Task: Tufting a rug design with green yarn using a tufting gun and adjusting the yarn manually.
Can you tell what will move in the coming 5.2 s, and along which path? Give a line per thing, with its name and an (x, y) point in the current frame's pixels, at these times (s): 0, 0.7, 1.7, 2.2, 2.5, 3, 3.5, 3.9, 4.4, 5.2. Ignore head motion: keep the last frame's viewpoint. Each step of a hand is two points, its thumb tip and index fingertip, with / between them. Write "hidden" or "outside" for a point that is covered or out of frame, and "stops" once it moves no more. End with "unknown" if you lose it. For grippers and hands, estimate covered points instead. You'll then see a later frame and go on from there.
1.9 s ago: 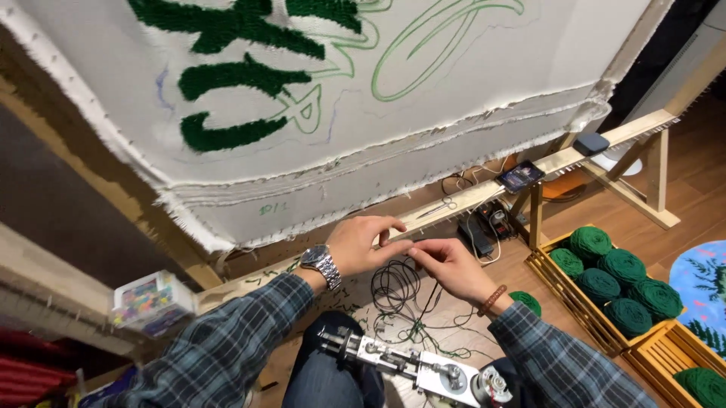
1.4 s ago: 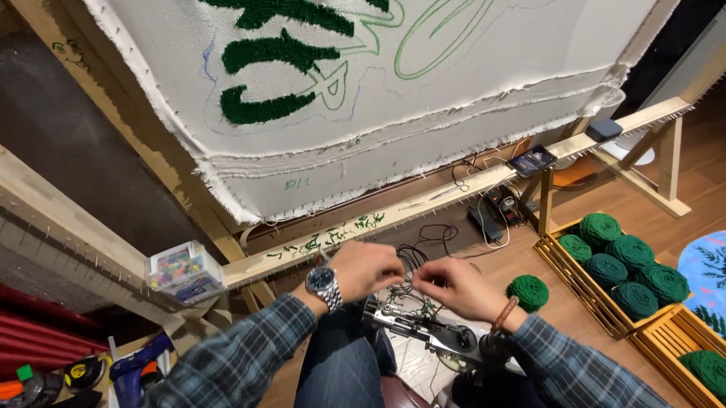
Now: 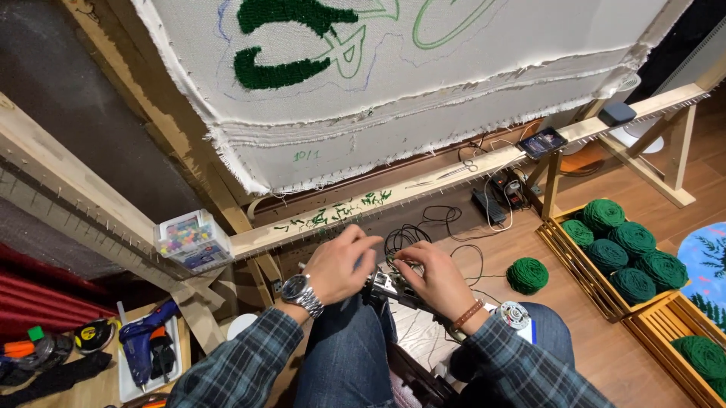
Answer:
green yarn strand: (396, 265) (389, 269) (386, 265) (389, 254) (387, 259) (389, 257) (388, 257) (368, 268) (362, 271) (363, 272)
left hand: (375, 255)/(379, 251) (337, 279)/(345, 273) (350, 270)/(357, 257) (370, 262)/(373, 249) (375, 263)/(374, 241) (376, 262)/(383, 238) (375, 256)/(379, 253) (352, 267)/(355, 267) (335, 276)/(340, 263) (316, 284)/(322, 281)
right hand: (397, 263)/(392, 258) (385, 251)/(380, 242) (373, 261)/(376, 261) (390, 249)/(382, 233) (387, 259)/(381, 256) (390, 256)/(380, 252) (389, 256)/(380, 251) (369, 268)/(361, 264) (360, 274)/(355, 272) (363, 275)/(359, 264)

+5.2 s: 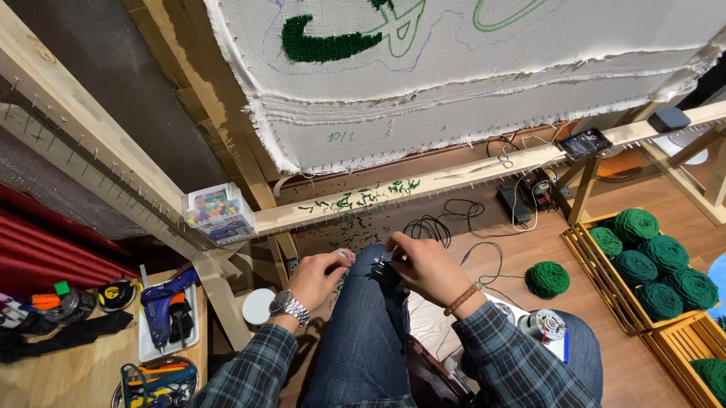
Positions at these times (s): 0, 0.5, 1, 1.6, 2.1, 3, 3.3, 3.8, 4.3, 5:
silver and blue tufting gun: (501, 316) (501, 316) (501, 316) (501, 316) (501, 316) (495, 313) (534, 293) (580, 216) (631, 183) outside
wire threader with red and white tassel: (344, 257) (298, 251) (376, 197) (395, 148) stops
green yarn strand: (385, 260) hidden hidden hidden (432, 272) stops
left hand: (343, 269)/(348, 267) (310, 253)/(313, 244) (377, 195)/(379, 185) (361, 207)/(360, 200) (361, 286)/(377, 255) (413, 294)/(418, 273) (443, 260)/(449, 244) (465, 182)/(465, 184) (510, 153)/(513, 161) (583, 177)/(569, 182)
right hand: (395, 266)/(391, 254) (385, 259)/(387, 241) (379, 169)/(379, 167) (435, 95)/(426, 98) (449, 167)/(448, 166) (544, 375)/(552, 330) (574, 362)/(577, 330) (630, 288)/(651, 247) (663, 243)/(653, 234) (704, 263)/(703, 262)

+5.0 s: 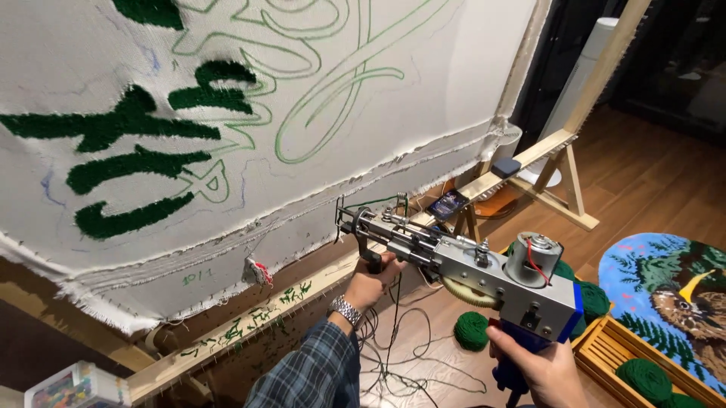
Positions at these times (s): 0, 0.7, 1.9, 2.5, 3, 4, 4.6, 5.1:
silver and blue tufting gun: (474, 270) (447, 250) (384, 196) (387, 193) (373, 130) (303, 47) (291, 43) (262, 44)
green yarn strand: (397, 297) (397, 297) (278, 233) (275, 231) (259, 193) (175, 133) (158, 129) (181, 126)
left hand: (405, 263)/(396, 270) (386, 252)/(383, 265) (338, 217)/(346, 224) (344, 222)/(334, 229) (326, 166)/(336, 175) (281, 102)/(283, 123) (277, 97)/(269, 124) (253, 85)/(269, 105)
right hand: (489, 329)/(495, 325) (475, 313)/(477, 322) (416, 259)/(424, 262) (421, 258)/(429, 264) (413, 201)/(418, 207) (350, 136)/(349, 130) (341, 132)/(339, 130) (284, 121)/(288, 118)

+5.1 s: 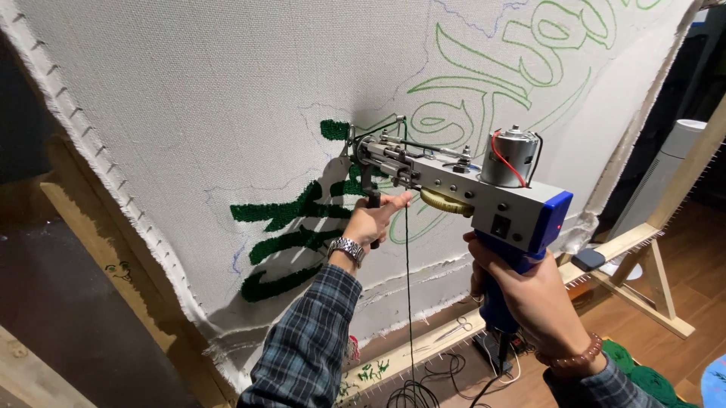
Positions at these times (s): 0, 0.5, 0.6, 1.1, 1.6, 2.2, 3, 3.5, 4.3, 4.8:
silver and blue tufting gun: (467, 190) (453, 182) (453, 179) (463, 168) (497, 185) (562, 206) (519, 207) (466, 186) (463, 170) (487, 176)
green yarn strand: (407, 255) (398, 243) (398, 240) (408, 228) (410, 249) (455, 272) (431, 279) (408, 256) (411, 235) (420, 244)
left hand: (407, 195)/(410, 208) (402, 184)/(401, 196) (403, 182)/(402, 195) (406, 171)/(393, 187) (419, 207)/(434, 192) (461, 219)/(469, 210) (439, 222)/(447, 218) (416, 195)/(421, 196) (406, 173)/(412, 180) (417, 199)/(424, 178)
right hand: (473, 249)/(466, 242) (456, 239)/(448, 232) (456, 238)/(454, 236) (461, 225)/(458, 228) (505, 251)/(505, 251) (577, 283)/(558, 270) (536, 279)/(520, 269) (477, 251)/(468, 239) (469, 234)/(462, 228) (494, 239)/(483, 230)

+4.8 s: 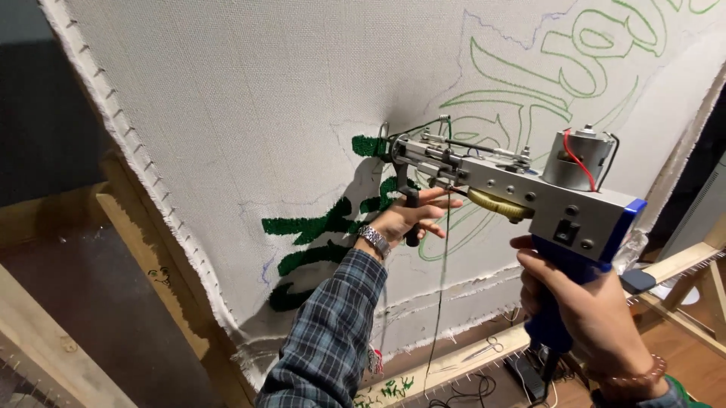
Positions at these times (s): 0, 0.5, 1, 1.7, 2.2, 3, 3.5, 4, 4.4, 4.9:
silver and blue tufting gun: (517, 190) (600, 212) (570, 230) (522, 212) (484, 198) (505, 191) (577, 216) (623, 237) (632, 249) (620, 259)
green yarn strand: (445, 258) (503, 310) (501, 330) (459, 298) (430, 263) (438, 264) (495, 312) (569, 342) (580, 332) (580, 332)
left hand: (442, 213)/(451, 191) (490, 228)/(493, 236) (479, 239)/(489, 238) (457, 219)/(464, 219) (435, 200)/(438, 202) (444, 191)/(449, 197) (474, 225)/(484, 229) (498, 237)/(503, 221) (396, 175)/(382, 156) (381, 165)/(379, 167)
right hand: (523, 258)/(511, 248) (614, 283)/(588, 273) (595, 308)/(577, 291) (539, 285)/(532, 273) (495, 264)/(484, 255) (510, 255)/(499, 246) (592, 291)/(574, 279) (637, 316)/(609, 301) (632, 323)/(641, 327) (627, 333)/(609, 328)

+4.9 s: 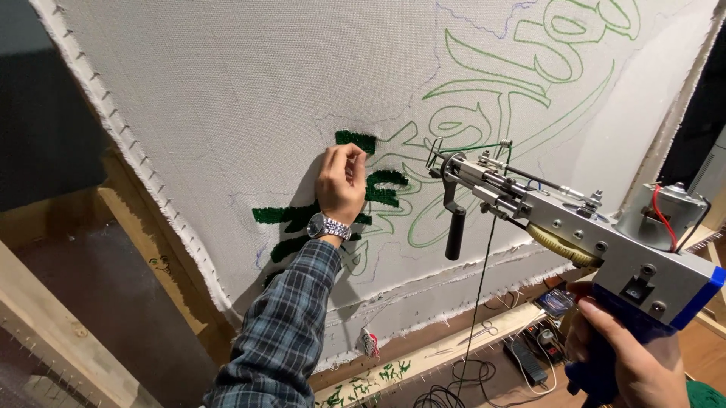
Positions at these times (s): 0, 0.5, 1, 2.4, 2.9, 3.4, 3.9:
silver and blue tufting gun: (579, 231) (572, 237) (567, 239) (561, 256) (539, 276) (457, 298) (411, 322)
left hand: (362, 154)/(360, 157) (361, 157)/(359, 156) (370, 157)/(368, 154) (355, 112)/(359, 102) (363, 246)/(378, 247) (390, 321)/(385, 302) (344, 351)/(341, 358)
right hand: (583, 298)/(569, 295) (578, 304)/(565, 301) (575, 306)/(566, 306) (571, 322)/(558, 312) (567, 329)/(529, 314) (509, 341)/(495, 343) (476, 368)/(446, 334)

